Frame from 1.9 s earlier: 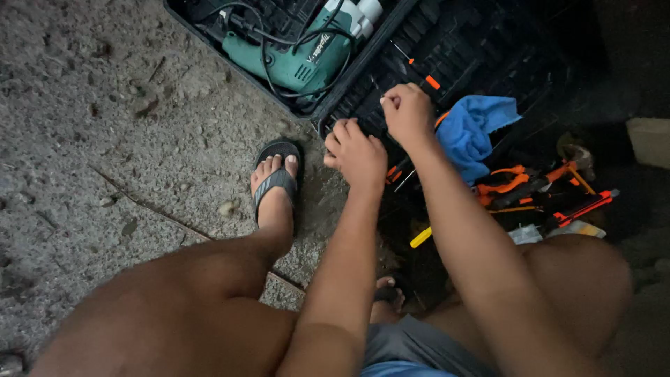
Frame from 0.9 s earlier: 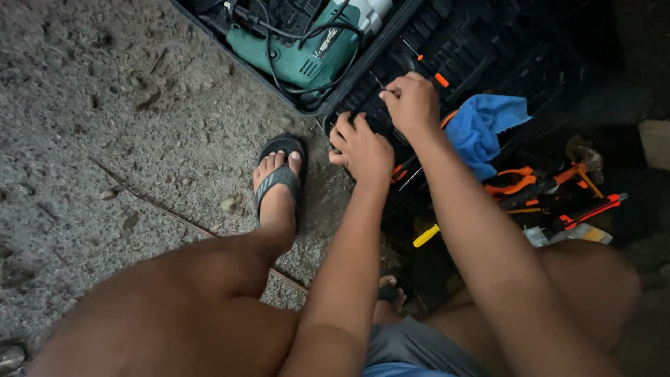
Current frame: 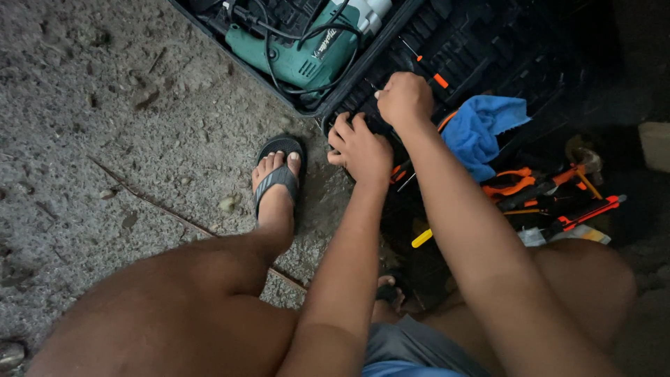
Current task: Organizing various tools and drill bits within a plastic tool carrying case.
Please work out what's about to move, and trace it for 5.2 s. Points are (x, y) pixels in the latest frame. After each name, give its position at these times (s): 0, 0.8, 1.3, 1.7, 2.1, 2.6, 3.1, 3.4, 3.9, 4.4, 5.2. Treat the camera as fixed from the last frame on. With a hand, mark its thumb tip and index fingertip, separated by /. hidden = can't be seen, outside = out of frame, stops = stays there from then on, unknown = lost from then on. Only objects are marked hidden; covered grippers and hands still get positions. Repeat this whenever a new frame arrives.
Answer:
left hand: (373, 136)/(360, 115) (378, 111)/(372, 81) (381, 114)/(369, 85) (376, 120)/(355, 95) (381, 126)/(361, 105) (377, 126)/(358, 105) (383, 110)/(365, 80) (390, 121)/(366, 82) (386, 117)/(365, 81) (385, 120)/(367, 82) (398, 117)/(377, 75)
right hand: (378, 94)/(388, 93) (378, 92)/(388, 94) (375, 94)/(385, 97) (384, 93)/(389, 92) (390, 99)/(394, 101) (379, 92)/(381, 91) (376, 86)/(383, 89) (376, 86)/(383, 89) (375, 86)/(380, 91) (376, 88)/(383, 91) (381, 79)/(390, 82)

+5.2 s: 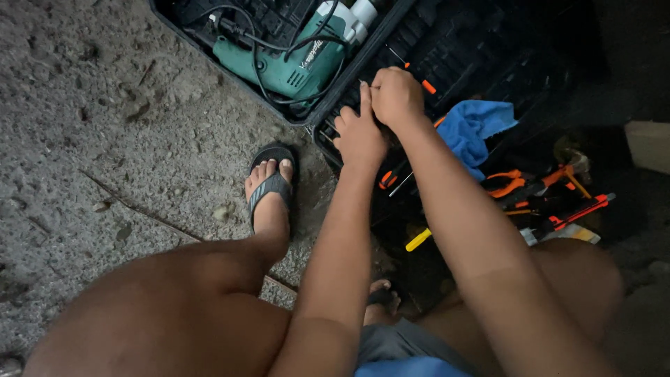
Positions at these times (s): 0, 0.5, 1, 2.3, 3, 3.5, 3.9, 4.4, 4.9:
thin metal drill bit: (364, 84) (363, 87) (404, 78) (376, 94) (371, 100) (362, 106) (360, 106) (362, 95) (365, 89)
left hand: (386, 123)/(363, 82) (388, 123)/(360, 82) (361, 123)/(348, 107) (362, 123)/(350, 110) (353, 133)/(347, 122) stops
right hand: (368, 86)/(377, 89) (369, 87)/(376, 89) (419, 75)/(421, 72) (406, 89)/(405, 87) (382, 111)/(387, 110) (375, 117)/(380, 113) (368, 113)/(375, 109) (369, 100)/(373, 97) (373, 97)/(379, 97)

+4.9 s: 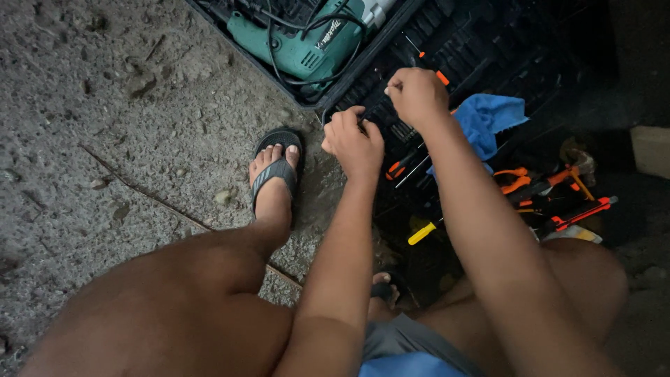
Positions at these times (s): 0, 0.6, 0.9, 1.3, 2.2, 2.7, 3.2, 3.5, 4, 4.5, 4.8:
left hand: (367, 122)/(362, 110) (367, 122)/(362, 110) (368, 121)/(362, 110) (368, 121)/(363, 111) (383, 112)/(365, 77) (383, 108)/(368, 78) (384, 111)/(371, 74) (381, 109)/(371, 83) (380, 111)/(372, 90) stops

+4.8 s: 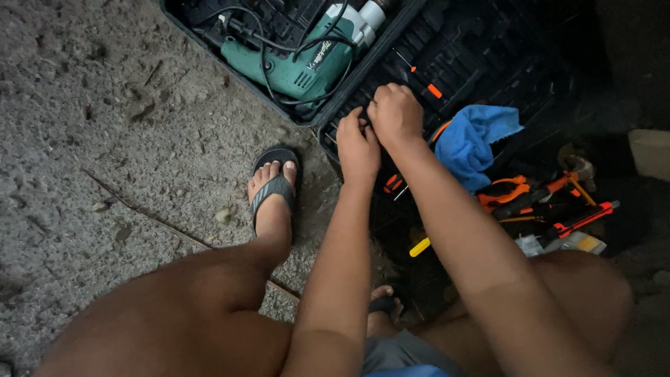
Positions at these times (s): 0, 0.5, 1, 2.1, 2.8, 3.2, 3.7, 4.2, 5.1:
thin metal drill bit: (370, 99) (368, 96) (369, 99) hidden (376, 104) (376, 104) (379, 104) (377, 107) (380, 111)
blue cloth: (471, 140) (471, 140) (471, 140) (471, 140) (471, 140) (471, 140) (471, 140) (471, 140) (479, 155)
left hand: (368, 128)/(360, 108) (369, 128)/(361, 107) (377, 122)/(361, 90) (378, 117)/(359, 90) (384, 142)/(380, 126) (378, 136)/(364, 110) (380, 125)/(371, 93) (380, 125)/(368, 95) (378, 135)/(369, 117)
right hand: (372, 103)/(380, 102) (374, 99)/(379, 100) (369, 98)/(378, 99) (368, 97)/(378, 98) (380, 94)/(382, 96) (388, 112)/(404, 102) (385, 112)/(402, 102) (384, 112)/(402, 103) (487, 141)/(510, 136)

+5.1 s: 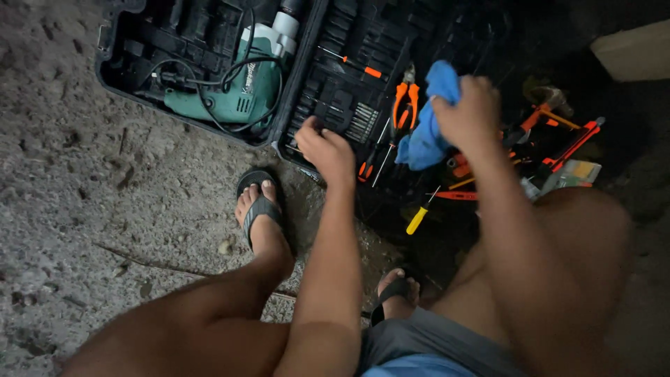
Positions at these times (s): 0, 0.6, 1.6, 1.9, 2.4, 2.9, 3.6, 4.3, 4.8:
blue cloth: (432, 117) (406, 106) (405, 110) (409, 112) (408, 127) stops
orange screwdriver bit holder: hidden (459, 170) (459, 170) (459, 170) (459, 170) (459, 170) (459, 170) (461, 171) (481, 161)
left hand: (329, 131)/(315, 117) (381, 152)/(377, 141) (382, 168)/(377, 143) (386, 168)/(379, 141) (379, 168)/(373, 139) stops
right hand: (434, 102)/(456, 90) (387, 149)/(414, 101) (380, 156)/(408, 108) (387, 157)/(412, 113) (430, 167)/(443, 165) (449, 185)/(463, 196) (403, 165)/(424, 164) (439, 171)/(454, 165) (449, 164)/(471, 170)

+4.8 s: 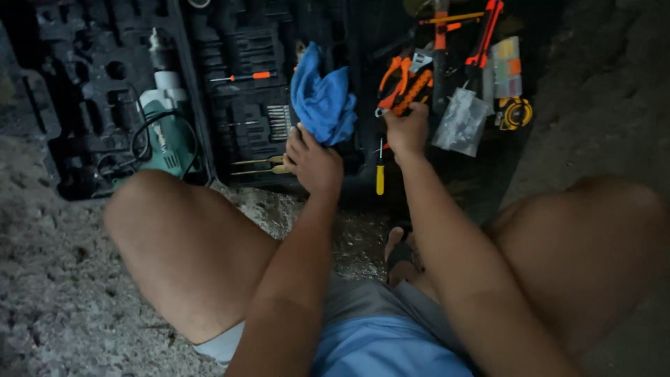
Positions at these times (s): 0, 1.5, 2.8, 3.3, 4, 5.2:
blue cloth: (321, 97) (334, 82) (377, 31) (344, 78) (352, 81) (354, 82)
orange screwdriver bit holder: (414, 91) (359, 78) (262, 119) (288, 92) (322, 105) (310, 115)
left hand: (323, 147)/(299, 125) (344, 131)/(341, 98) (286, 120)/(277, 131) (314, 112)/(297, 113) (326, 124)/(315, 121) (317, 126)/(305, 124)
right hand: (386, 110)/(412, 104) (367, 110)/(360, 110) (378, 53)/(392, 28) (339, 124)/(352, 101) (344, 127)/(352, 102) (338, 130)/(353, 101)

